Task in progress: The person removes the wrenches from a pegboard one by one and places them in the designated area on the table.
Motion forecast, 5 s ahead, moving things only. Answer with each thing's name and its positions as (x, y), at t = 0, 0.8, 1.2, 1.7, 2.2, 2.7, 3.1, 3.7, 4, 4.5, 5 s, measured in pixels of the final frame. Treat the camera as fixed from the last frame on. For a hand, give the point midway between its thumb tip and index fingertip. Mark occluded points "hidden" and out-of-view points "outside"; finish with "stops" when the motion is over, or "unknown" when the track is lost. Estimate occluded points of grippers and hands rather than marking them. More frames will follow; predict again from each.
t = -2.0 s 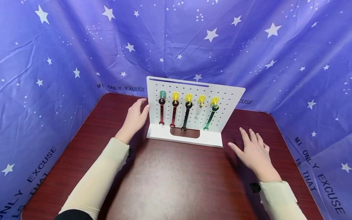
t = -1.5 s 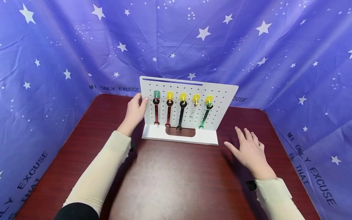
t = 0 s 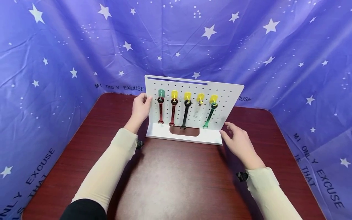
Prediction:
green wrench: (210, 115) (210, 115) (210, 115) (210, 117) (211, 120) (212, 123) (212, 124) (213, 125) (213, 124) (215, 125) (217, 127)
right hand: (226, 127) (216, 116) (213, 116) (213, 117) (214, 119) (215, 120) (215, 121) (216, 121) (216, 120) (217, 121) (220, 124)

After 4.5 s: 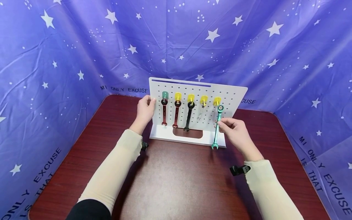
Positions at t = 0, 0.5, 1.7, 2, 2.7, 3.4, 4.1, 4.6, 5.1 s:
green wrench: (218, 126) (220, 129) (227, 137) (229, 139) (233, 145) (235, 151) (235, 154) (236, 156) (236, 157)
right hand: (220, 123) (223, 126) (230, 133) (231, 135) (236, 140) (237, 146) (238, 151) (238, 153) (240, 154)

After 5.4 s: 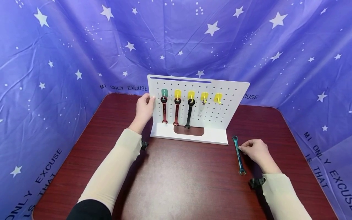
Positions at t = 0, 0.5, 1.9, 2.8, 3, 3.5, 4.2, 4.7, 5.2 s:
right hand: (244, 149) (242, 138) (220, 124) (211, 115) (208, 113) (206, 109) (205, 109) (205, 113) (205, 115)

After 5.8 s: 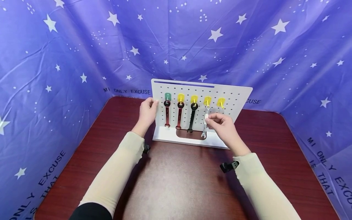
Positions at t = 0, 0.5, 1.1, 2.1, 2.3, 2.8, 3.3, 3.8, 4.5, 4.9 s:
small silver wrench: (206, 122) (206, 121) (206, 120) (212, 125) (214, 127) (222, 134) (227, 137) (233, 140) (240, 144) (243, 147)
right hand: (209, 119) (209, 119) (209, 117) (215, 123) (217, 125) (225, 131) (231, 135) (236, 138) (243, 142) (246, 144)

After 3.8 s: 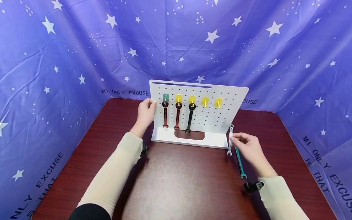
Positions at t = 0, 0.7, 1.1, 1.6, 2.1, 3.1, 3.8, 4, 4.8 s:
small silver wrench: (230, 139) (237, 144) (240, 146) (244, 149) (246, 151) stops
right hand: (234, 138) (241, 142) (243, 144) (248, 147) (249, 151) (249, 154) (250, 155) (250, 154) (246, 145)

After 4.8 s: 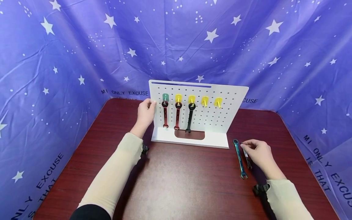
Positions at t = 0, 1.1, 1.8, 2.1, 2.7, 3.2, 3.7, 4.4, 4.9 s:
right hand: (246, 145) (227, 136) (214, 130) (211, 129) (203, 126) (200, 124) (195, 121) (193, 118) (192, 118)

